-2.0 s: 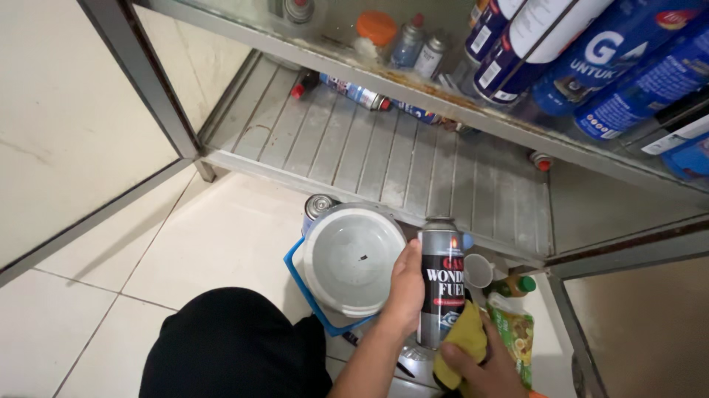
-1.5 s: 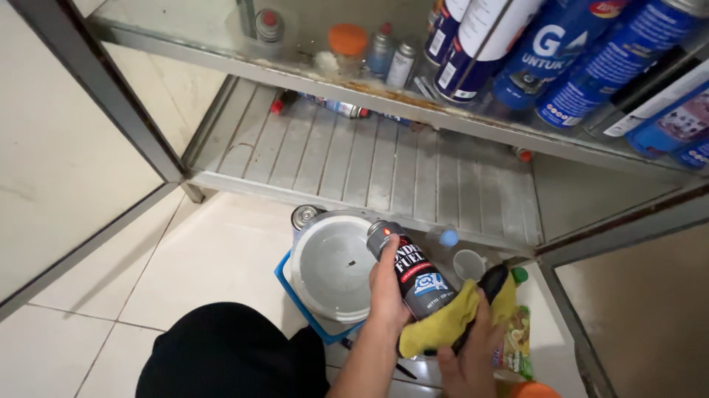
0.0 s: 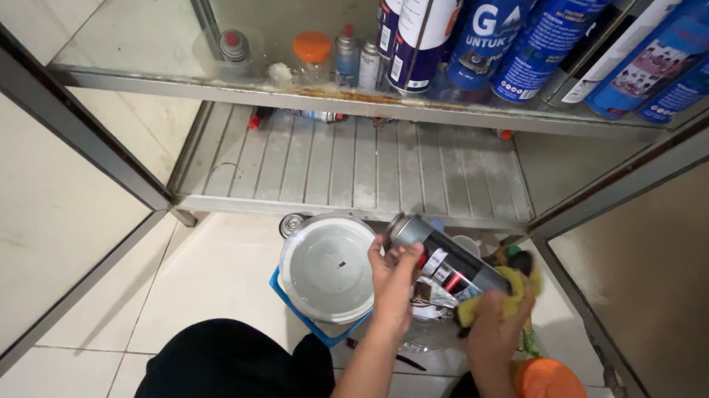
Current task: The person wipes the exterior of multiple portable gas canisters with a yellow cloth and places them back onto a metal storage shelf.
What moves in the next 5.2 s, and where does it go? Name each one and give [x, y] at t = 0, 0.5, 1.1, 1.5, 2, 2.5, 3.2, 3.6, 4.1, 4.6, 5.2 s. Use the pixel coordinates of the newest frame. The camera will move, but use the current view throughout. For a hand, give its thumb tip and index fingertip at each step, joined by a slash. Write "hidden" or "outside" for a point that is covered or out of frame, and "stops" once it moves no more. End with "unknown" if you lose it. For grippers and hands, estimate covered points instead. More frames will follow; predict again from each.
black and grey Wonder Fuel gas canister: [449, 263] [418, 269] [427, 265] [415, 263] [413, 265] [427, 262] [427, 267] [422, 262] [446, 236] [433, 260] [444, 288]
yellow and black cloth: [501, 290] [484, 296] [452, 324] [477, 298] [439, 335] [495, 299] [446, 341] [490, 308] [553, 226] [491, 255] [493, 269]
left hand: [415, 244]/[390, 232] [405, 246]/[394, 239] [424, 260]/[397, 227] [422, 248]/[402, 233] [432, 265]/[407, 237] [457, 261]/[375, 229] [452, 283]/[412, 232] [448, 281]/[404, 222] [458, 273]/[424, 182] [440, 297]/[412, 214] [456, 329]/[447, 239]
right hand: [492, 292]/[504, 283] [448, 314]/[486, 287] [482, 293]/[455, 289] [421, 321]/[467, 298] [465, 290]/[433, 293] [453, 313]/[490, 294] [456, 307]/[429, 311] [486, 303]/[496, 283] [555, 229]/[561, 207] [476, 267]/[493, 242] [496, 264]/[494, 251]

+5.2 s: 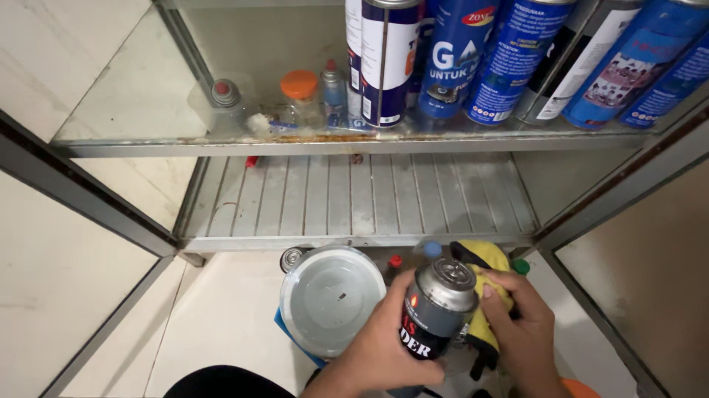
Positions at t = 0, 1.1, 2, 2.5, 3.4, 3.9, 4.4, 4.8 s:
black and grey Wonder Fuel gas canister: [429, 324] [421, 301] [423, 304] [413, 306] [414, 333] [410, 319] [410, 316] [408, 322]
yellow and black cloth: [483, 296] [464, 301] [473, 287] [466, 301] [480, 302] [485, 297] [477, 295] [477, 295]
left hand: [442, 368]/[430, 272] [440, 335]/[410, 258] [434, 324]/[407, 254] [444, 334]/[418, 265] [436, 356]/[436, 285] [431, 324]/[409, 264] [426, 325]/[413, 268] [424, 331]/[415, 271]
right hand: [485, 291]/[483, 277] [441, 314]/[444, 296] [463, 294]/[472, 276] [444, 313]/[448, 305] [467, 312]/[483, 302] [476, 308]/[492, 296] [463, 299]/[467, 281] [468, 293]/[471, 279]

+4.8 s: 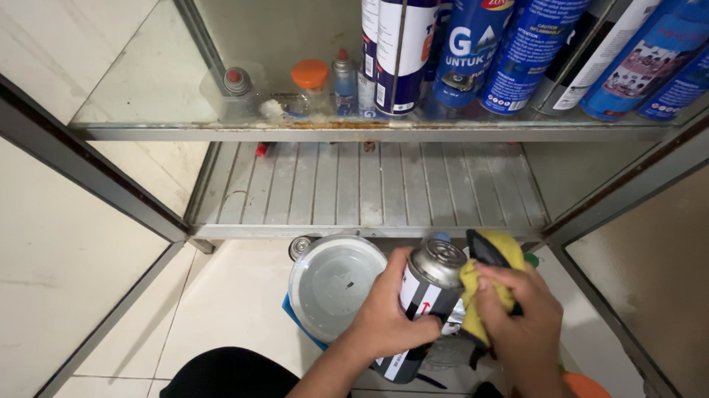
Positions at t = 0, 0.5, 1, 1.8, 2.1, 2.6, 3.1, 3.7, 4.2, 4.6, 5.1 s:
black and grey Wonder Fuel gas canister: [419, 310] [424, 316] [435, 314] [440, 317] [426, 323] [440, 338] [424, 335] stops
yellow and black cloth: [490, 285] [491, 295] [499, 290] [503, 294] [488, 300] [506, 285] [487, 316] [495, 320] [492, 292] [492, 305] [499, 307]
left hand: [435, 318]/[427, 260] [447, 324]/[432, 270] [460, 329]/[429, 266] [449, 311]/[432, 250] [461, 324]/[434, 268] [465, 336]/[453, 279] [462, 348]/[451, 284] [452, 319]/[444, 280] [444, 321]/[446, 285] [454, 319]/[448, 288] [461, 328]/[452, 293]
right hand: [480, 283]/[484, 269] [476, 298]/[488, 280] [492, 287]/[501, 270] [496, 297]/[505, 285] [468, 315]/[478, 298] [497, 294]/[501, 283] [463, 337]/[472, 314] [478, 332]/[486, 316] [480, 301]/[485, 288] [478, 316]/[484, 300] [488, 316]/[496, 306]

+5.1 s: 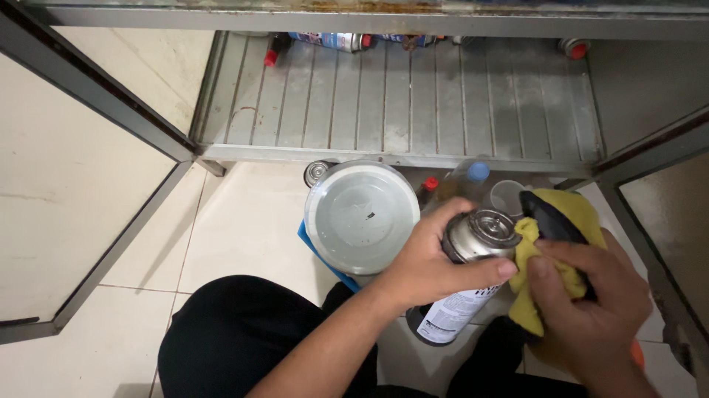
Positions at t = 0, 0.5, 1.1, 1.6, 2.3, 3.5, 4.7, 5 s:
yellow and black cloth: [552, 250] [541, 238] [544, 231] [550, 256] [540, 242] [534, 239] [525, 252] [523, 242]
left hand: [506, 271]/[496, 232] [502, 270]/[498, 236] [504, 252]/[494, 224] [501, 244]/[489, 202] [502, 266]/[477, 212] [498, 280]/[484, 219] [489, 265]/[478, 209] [499, 290]/[474, 222]
right hand: [535, 260]/[548, 248] [531, 243]/[536, 232] [533, 237]/[540, 234] [540, 262]/[551, 254] [533, 245]/[537, 236] [528, 244]/[532, 235] [514, 260]/[526, 246] [516, 247]/[523, 237]

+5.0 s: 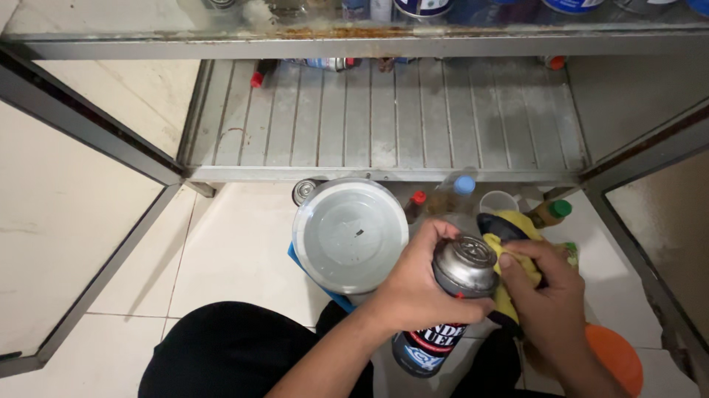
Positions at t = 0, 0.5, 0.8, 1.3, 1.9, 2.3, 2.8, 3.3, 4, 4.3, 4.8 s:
black and grey Wonder Fuel gas canister: [442, 306] [442, 322] [452, 304] [442, 312] [448, 294] [449, 283] [460, 234] [451, 248] [447, 245] [444, 241] [444, 249]
yellow and black cloth: [511, 256] [512, 261] [535, 263] [512, 256] [519, 276] [514, 243] [515, 218] [498, 205] [496, 209] [509, 200] [497, 212]
left hand: [487, 307]/[460, 238] [478, 319]/[463, 251] [485, 283]/[465, 228] [480, 325]/[474, 259] [480, 290]/[476, 231] [477, 269]/[470, 219] [476, 192]/[457, 166] [462, 206]/[454, 193] [472, 210]/[468, 190] [455, 198]/[448, 177] [474, 216]/[461, 194]
right hand: [504, 262]/[510, 251] [509, 273]/[514, 261] [527, 269]/[533, 261] [509, 268]/[515, 259] [502, 287]/[513, 270] [509, 244]/[514, 234] [509, 212]/[517, 200] [495, 192]/[495, 189] [495, 196]/[494, 193] [508, 193]/[513, 187] [496, 203]/[493, 198]

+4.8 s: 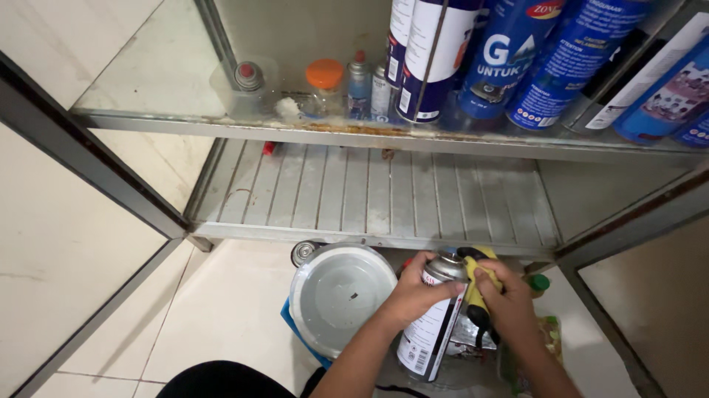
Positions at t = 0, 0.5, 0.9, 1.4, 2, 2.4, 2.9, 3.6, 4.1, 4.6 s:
black and grey Wonder Fuel gas canister: [432, 316] [433, 322] [438, 318] [438, 323] [441, 330] [436, 315] [437, 330] [440, 325] [444, 311] [448, 320]
yellow and black cloth: [480, 283] [481, 292] [483, 287] [485, 292] [485, 293] [478, 287] [493, 304] [485, 262] [504, 288] [509, 300]
left hand: [459, 286]/[447, 264] [464, 293]/[451, 269] [462, 286]/[446, 264] [448, 278]/[452, 270] [468, 308]/[448, 272] [455, 289]/[450, 264] [478, 327]/[462, 272] [483, 332]/[461, 257] [488, 312]/[460, 247] [488, 341]/[472, 256]
right hand: [478, 274]/[476, 270] [483, 278]/[479, 275] [480, 283]/[485, 274] [480, 282]/[480, 277] [483, 280]/[477, 277] [474, 286]/[481, 278] [488, 282]/[479, 277] [479, 293]/[480, 283] [498, 276]/[503, 254] [495, 288]/[485, 256]

